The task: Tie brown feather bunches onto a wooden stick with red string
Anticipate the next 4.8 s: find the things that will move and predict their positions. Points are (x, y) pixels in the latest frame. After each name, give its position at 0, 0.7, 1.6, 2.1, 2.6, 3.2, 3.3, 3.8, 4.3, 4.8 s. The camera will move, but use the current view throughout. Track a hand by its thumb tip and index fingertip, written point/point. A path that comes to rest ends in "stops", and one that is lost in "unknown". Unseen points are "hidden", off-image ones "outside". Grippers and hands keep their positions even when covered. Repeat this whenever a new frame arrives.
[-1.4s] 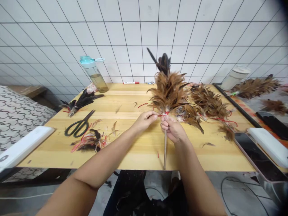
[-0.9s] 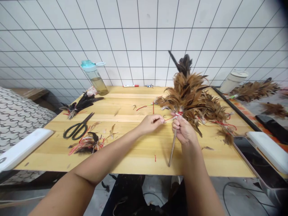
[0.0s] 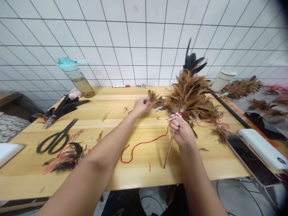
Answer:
feather duster on wooden stick: (185, 97) (178, 96) (179, 94) (190, 92) (162, 98) (142, 102) (135, 104) (137, 124) (150, 90) (149, 85)
long red string: (143, 143) (143, 143) (143, 143) (147, 144) (141, 143) (139, 143) (137, 140) (153, 99) (152, 116) (152, 127)
brown feather bunch: (152, 97) (168, 109) hidden hidden hidden hidden hidden hidden hidden hidden
left hand: (151, 103)/(150, 105) (175, 114)/(169, 115) (177, 114)/(173, 113) (179, 129)/(178, 130) (173, 113)/(172, 118) (166, 114)/(166, 115) (161, 108)/(162, 108) (155, 78)/(159, 72) (152, 129)/(156, 128) (153, 120)/(153, 126)
right hand: (177, 113)/(173, 116) (174, 115)/(173, 121) (176, 115)/(173, 121) (184, 114)/(183, 122) unknown

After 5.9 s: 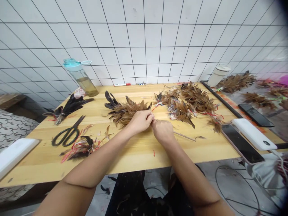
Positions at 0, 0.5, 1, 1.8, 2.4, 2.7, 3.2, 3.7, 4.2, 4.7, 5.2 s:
feather duster on wooden stick: (131, 112) (138, 108) (148, 82) (156, 88) (129, 96) (132, 98) (145, 97) (162, 97) (183, 87) (199, 83) (191, 89)
long red string: (154, 108) (145, 93) hidden hidden (147, 103) (142, 101) (142, 101) (160, 117) (169, 113) (168, 117) (168, 117)
brown feather bunch: hidden hidden hidden hidden hidden hidden hidden hidden hidden (158, 98) (156, 91)
left hand: (154, 116)/(154, 121) (150, 81)/(151, 82) (155, 113)/(154, 111) (157, 117)/(154, 116) (151, 113)/(150, 115) (148, 116)/(148, 118) (154, 116)/(154, 119) (157, 116)/(157, 119) (162, 112)/(163, 114) (160, 101)/(158, 102) (162, 97)/(159, 99)
right hand: (155, 123)/(155, 125) (156, 121)/(156, 122) (160, 108)/(160, 117) unknown

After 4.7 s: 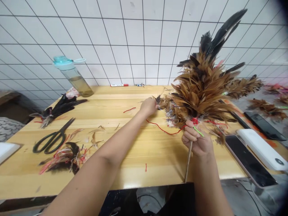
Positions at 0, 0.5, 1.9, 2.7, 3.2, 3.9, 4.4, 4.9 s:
feather duster on wooden stick: (200, 89) (191, 95) (182, 98) (196, 99) (196, 95) (189, 96) (147, 138) (171, 92)
long red string: (163, 130) (163, 130) (163, 130) (173, 136) (178, 133) (185, 128) (163, 135) (161, 139)
brown feather bunch: (156, 102) (152, 95) (176, 114) hidden hidden hidden hidden hidden
left hand: (157, 105)/(155, 105) (158, 101)/(155, 103) (180, 122)/(178, 122) (184, 131)/(185, 126) (179, 118)/(176, 122) (182, 122)/(179, 126) (175, 111)/(172, 113) (151, 211)/(158, 215)
right hand: (193, 123)/(192, 127) (188, 121)/(187, 125) (181, 125)/(180, 125) (188, 124)/(187, 128) (187, 123)/(188, 127) (190, 128)/(189, 127) (174, 145)/(173, 146) (186, 133)/(188, 143)

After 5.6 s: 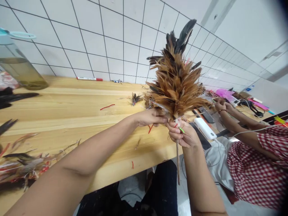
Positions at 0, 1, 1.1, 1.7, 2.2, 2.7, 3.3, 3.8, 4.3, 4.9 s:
feather duster on wooden stick: (175, 89) (174, 97) (173, 97) (179, 97) (176, 99) (181, 99) (194, 96) (152, 105) (130, 136) (175, 96)
long red string: (150, 128) (162, 117) (162, 116) (168, 118) (168, 119) (156, 129) (175, 121) (165, 124) (156, 128) (152, 134)
small brown and white feather: hidden hidden hidden hidden hidden hidden (170, 122) hidden hidden (155, 120)
left hand: (170, 122)/(168, 124) (174, 121)/(169, 122) (173, 120)/(169, 120) (172, 122)/(170, 122) (172, 123)/(170, 123) (172, 118)/(167, 118) (169, 120)/(167, 121) (172, 129)/(171, 130) (155, 109)/(155, 110) (158, 118)/(158, 117)
right hand: (177, 121)/(176, 127) (175, 119)/(175, 124) (175, 120)/(175, 124) (175, 122)/(176, 123) (176, 120)/(176, 123) (181, 123)/(179, 126) (185, 123)/(183, 131) (172, 130)/(169, 129) (162, 142)/(159, 142) (172, 122)/(175, 130)

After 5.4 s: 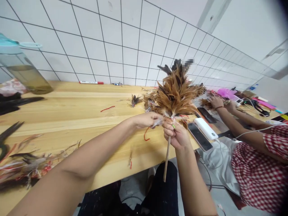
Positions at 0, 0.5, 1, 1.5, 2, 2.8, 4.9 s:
feather duster on wooden stick: (176, 96) (150, 91) (133, 99) (140, 97) (141, 97) (148, 95) hidden
long red string: (146, 134) (137, 124) (127, 130) (134, 117) (126, 127) (132, 122) (158, 129)
dark brown feather bunch: (135, 100) hidden hidden hidden hidden hidden (151, 108)
small brown and white feather: (157, 122) (142, 119) (137, 120) (132, 121) (124, 115) (124, 117) (94, 110)
left hand: (165, 124)/(160, 124) (141, 109)/(140, 117) (127, 116)/(125, 121) (135, 123)/(131, 114) (124, 112)/(123, 115) (133, 121)/(134, 119) (157, 116)/(154, 117)
right hand: (172, 117)/(172, 125) (149, 109)/(149, 116) (134, 114)/(136, 120) (139, 112)/(141, 119) (138, 115)/(141, 118) (144, 109)/(145, 116) unknown

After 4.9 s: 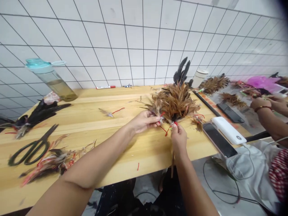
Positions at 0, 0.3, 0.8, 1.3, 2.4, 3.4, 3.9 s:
feather duster on wooden stick: hidden (164, 104) (164, 103) (163, 103) (176, 101) (133, 143) (148, 111)
long red string: (165, 131) (165, 131) (165, 131) (166, 132) (170, 130) (155, 134) hidden
dark brown feather bunch: (156, 109) (158, 117) (161, 119) hidden hidden hidden hidden
left hand: (162, 118)/(160, 119) (169, 128)/(167, 124) (169, 130)/(167, 124) (169, 133)/(167, 123) (173, 136)/(173, 133) (152, 113)/(151, 114) outside

